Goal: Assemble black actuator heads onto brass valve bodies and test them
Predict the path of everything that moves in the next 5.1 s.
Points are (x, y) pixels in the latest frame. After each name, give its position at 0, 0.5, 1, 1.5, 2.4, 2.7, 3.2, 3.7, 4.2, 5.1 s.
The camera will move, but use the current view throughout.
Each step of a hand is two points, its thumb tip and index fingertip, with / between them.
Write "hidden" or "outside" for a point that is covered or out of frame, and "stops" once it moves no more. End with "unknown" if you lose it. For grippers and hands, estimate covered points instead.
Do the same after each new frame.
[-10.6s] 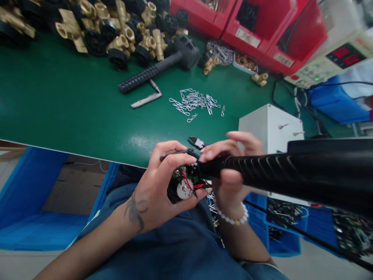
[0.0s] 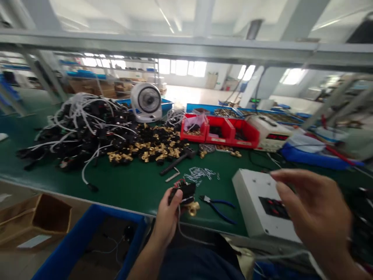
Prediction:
black actuator head with brass valve: (184, 196) (198, 210) (203, 216) (210, 222) (215, 225) (212, 215) (209, 216) (210, 219) stops
left hand: (182, 188)/(183, 187) (187, 197)/(193, 193) (194, 206)/(197, 197) (199, 208)/(204, 203) (206, 211)/(208, 201) (201, 203)/(204, 196) (194, 198)/(214, 212) stops

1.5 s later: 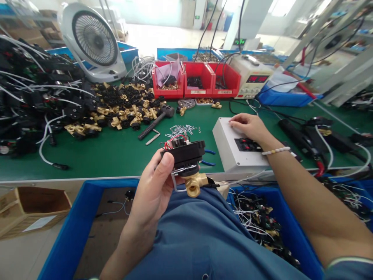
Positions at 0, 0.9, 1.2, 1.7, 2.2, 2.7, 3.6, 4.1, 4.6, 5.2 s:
black actuator head with brass valve: (186, 162) (192, 163) (188, 156) (186, 158) (187, 160) (188, 160) (190, 161) (190, 161) (203, 168) (201, 168)
left hand: (170, 150)/(181, 148) (178, 151)/(185, 146) (174, 145)/(180, 142) (169, 146)/(190, 153) (168, 146)/(190, 152) (167, 147)/(191, 153) (168, 148)/(190, 153) (167, 148)/(188, 153) (209, 181)/(186, 141) (207, 183)/(181, 142)
right hand: (230, 124)/(229, 124) (229, 123)/(229, 124) (229, 122)/(229, 124) (230, 122)/(228, 124) (230, 122)/(230, 124) (230, 122)/(230, 124) (230, 122)/(230, 124) (230, 122)/(229, 123) (230, 121)/(230, 122) (231, 116)/(233, 124)

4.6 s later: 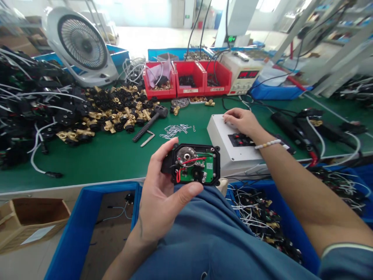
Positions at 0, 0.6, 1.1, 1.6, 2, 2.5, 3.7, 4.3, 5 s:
black actuator head with brass valve: (194, 165) (192, 165) (194, 169) (195, 171) (195, 171) (187, 164) (180, 159) (165, 159) (161, 167)
left hand: (200, 177)/(176, 140) (199, 180)/(171, 140) (202, 187)/(169, 141) (200, 190)/(168, 143) (199, 192)/(168, 144) (164, 160)/(178, 147) (178, 152)/(175, 143) (162, 153)/(181, 142) (159, 153)/(181, 158)

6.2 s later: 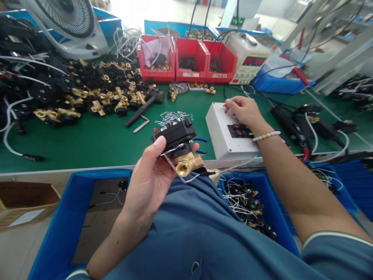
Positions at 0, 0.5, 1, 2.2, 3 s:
black actuator head with brass valve: (178, 145) (182, 145) (182, 146) (175, 144) (163, 144)
white test cable with connector: (240, 164) (240, 164) (240, 164) (240, 164) (247, 172)
left hand: (164, 134)/(180, 129) (162, 132)/(176, 130) (161, 134)/(174, 132) (150, 131)/(162, 125) (134, 128)/(156, 131)
right hand: (224, 100)/(223, 108) (224, 101)/(223, 107) (225, 102)/(224, 108) (244, 91)/(241, 95) (208, 183)/(203, 181)

